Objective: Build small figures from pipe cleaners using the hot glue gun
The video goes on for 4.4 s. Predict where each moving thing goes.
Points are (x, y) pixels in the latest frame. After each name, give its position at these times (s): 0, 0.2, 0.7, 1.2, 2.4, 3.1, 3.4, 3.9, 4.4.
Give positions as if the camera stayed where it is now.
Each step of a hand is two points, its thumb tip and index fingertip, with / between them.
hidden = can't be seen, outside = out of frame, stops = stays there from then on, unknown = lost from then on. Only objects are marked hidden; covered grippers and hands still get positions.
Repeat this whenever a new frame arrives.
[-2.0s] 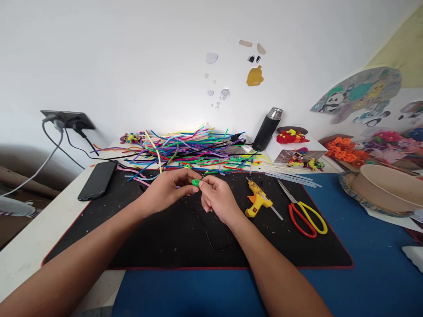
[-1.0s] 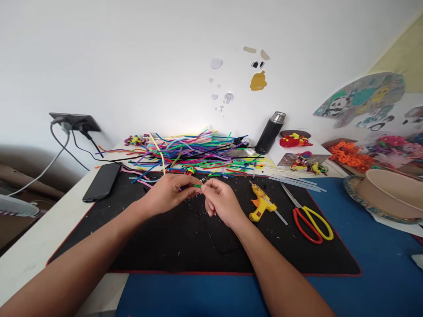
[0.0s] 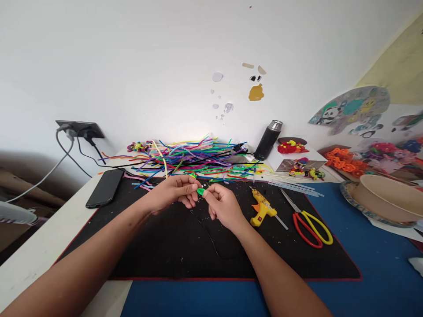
left hand: (203, 187)/(199, 192) (206, 190)/(200, 193) (205, 186)/(194, 194) (206, 189)/(195, 197) (207, 192)/(199, 200) (200, 192)/(203, 192) (198, 190)/(201, 194) (201, 191)/(202, 193) (210, 193)/(201, 202)
right hand: (202, 192)/(206, 199) (202, 193)/(205, 200) (209, 185)/(206, 192) (205, 187)/(204, 194) stops

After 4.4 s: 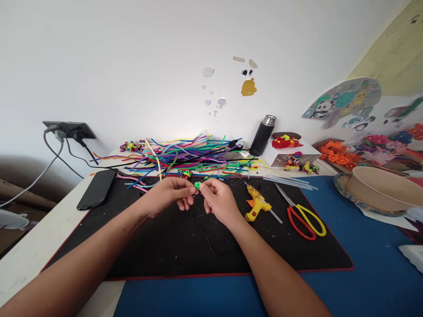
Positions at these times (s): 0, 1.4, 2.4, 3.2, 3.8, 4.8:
left hand: (202, 190)/(194, 199) (199, 193)/(192, 195) (197, 188)/(190, 196) (195, 184)/(188, 191) (198, 188)/(191, 193) (196, 188)/(190, 195)

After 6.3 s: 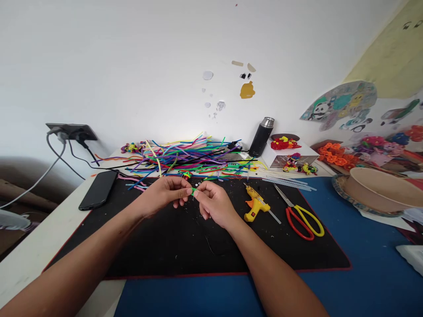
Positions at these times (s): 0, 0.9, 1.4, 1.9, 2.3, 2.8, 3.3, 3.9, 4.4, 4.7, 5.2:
small folded green pipe cleaner piece: (193, 191) (190, 186) (193, 188) (195, 188) (194, 191) (207, 191) (209, 194) (209, 194) (208, 194) (208, 194) hidden
left hand: (196, 191)/(189, 196) (193, 184)/(185, 191) (194, 188)/(187, 193) (196, 188)/(189, 195) (199, 190)/(192, 195) (196, 189)/(196, 189) (196, 189)/(196, 190) (196, 188)/(196, 190) (194, 184)/(194, 187) (179, 159)/(178, 161) (199, 167)/(201, 168)
right hand: (192, 192)/(197, 196) (199, 184)/(198, 191) (195, 191)/(194, 186) (195, 191)/(193, 189) (197, 190)/(195, 193) (212, 189)/(210, 193) (215, 188)/(213, 191) (214, 189)/(212, 190) (213, 188)/(212, 191) (208, 188)/(206, 190) (200, 194)/(197, 195)

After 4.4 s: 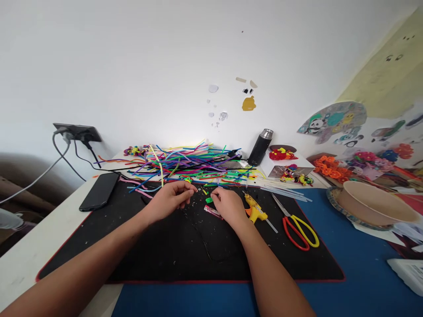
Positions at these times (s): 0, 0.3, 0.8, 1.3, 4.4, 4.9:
left hand: (197, 190)/(195, 193) (183, 165)/(181, 167) (200, 173)/(202, 174) (207, 173)/(207, 173) unknown
right hand: (213, 195)/(212, 197) (209, 195)/(207, 196) (201, 200)/(197, 200) (199, 202)/(196, 203) (208, 183)/(203, 192) (210, 183)/(202, 193)

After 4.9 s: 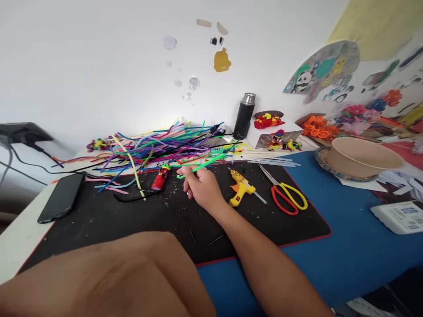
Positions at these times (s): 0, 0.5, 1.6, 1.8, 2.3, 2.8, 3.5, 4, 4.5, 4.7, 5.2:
long green pipe cleaner: (202, 166) (204, 163) (186, 139) (190, 147) (196, 163) (128, 100) (199, 162) (187, 169) (187, 169) (187, 174) (174, 188)
right hand: (182, 166)/(178, 179) (184, 160)/(179, 174) (203, 151)/(205, 151) (194, 155)/(191, 166) (199, 150)/(196, 161) (217, 143)/(219, 164) (193, 155)/(191, 162) (188, 158)/(183, 167) (186, 160)/(183, 167) (188, 157)/(184, 170) (171, 177)/(175, 196)

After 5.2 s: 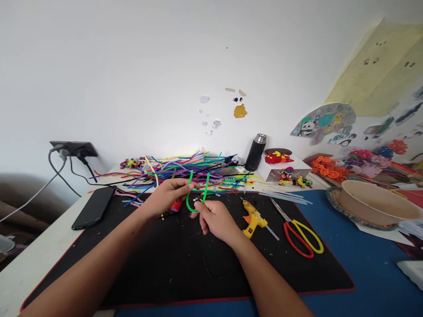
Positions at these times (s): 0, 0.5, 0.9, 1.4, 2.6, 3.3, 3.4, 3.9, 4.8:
long green pipe cleaner: (196, 211) (188, 222) (188, 224) (186, 234) (198, 239) (197, 242) (198, 242) (199, 231) (202, 245)
left hand: (196, 185)/(197, 191) (198, 192)/(199, 191) (200, 197)/(194, 199) (202, 205)/(190, 208) (208, 210)/(197, 216) (207, 212)/(196, 218) (207, 212)/(197, 217) (219, 206)/(212, 217) (206, 196)/(203, 211)
right hand: (195, 200)/(194, 219) (186, 213)/(190, 232) (186, 216)/(189, 233) (202, 194)/(200, 201) (200, 196)/(202, 202) (199, 199)/(201, 204) (200, 198)/(202, 204) (212, 187)/(214, 194) (208, 191)/(210, 196)

